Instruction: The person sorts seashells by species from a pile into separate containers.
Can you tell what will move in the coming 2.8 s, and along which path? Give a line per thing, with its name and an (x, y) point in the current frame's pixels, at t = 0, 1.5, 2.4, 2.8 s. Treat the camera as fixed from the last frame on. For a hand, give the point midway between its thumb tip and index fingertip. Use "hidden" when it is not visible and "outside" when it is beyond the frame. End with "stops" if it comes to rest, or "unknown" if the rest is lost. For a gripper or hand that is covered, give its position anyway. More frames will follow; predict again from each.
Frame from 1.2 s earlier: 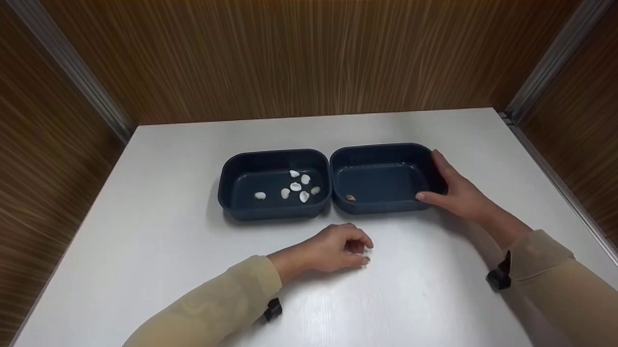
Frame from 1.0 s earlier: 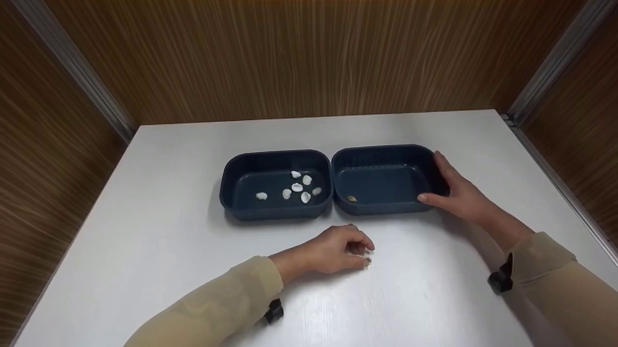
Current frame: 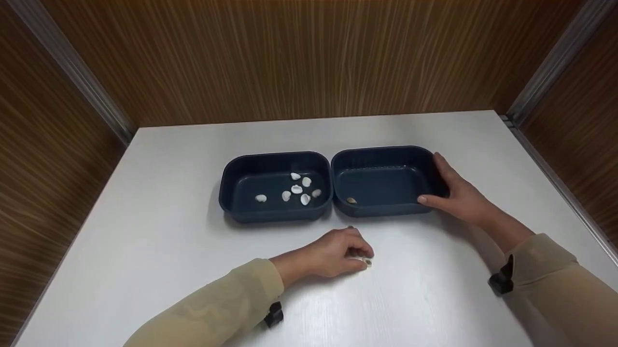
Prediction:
small cream seashell with dark center: (367, 261) (369, 262) (365, 207) (360, 182)
left hand: (372, 260) (372, 261) (372, 207) (368, 183)

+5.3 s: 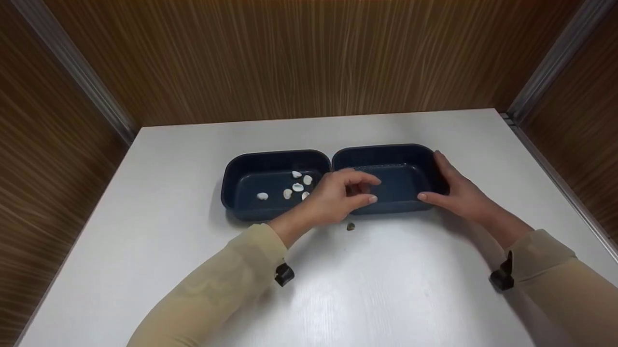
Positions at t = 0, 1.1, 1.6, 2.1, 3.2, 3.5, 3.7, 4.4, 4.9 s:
left hand: (382, 190) (362, 232) (357, 226) (357, 226) (358, 225) (358, 227) (357, 228) (357, 229) (362, 232)

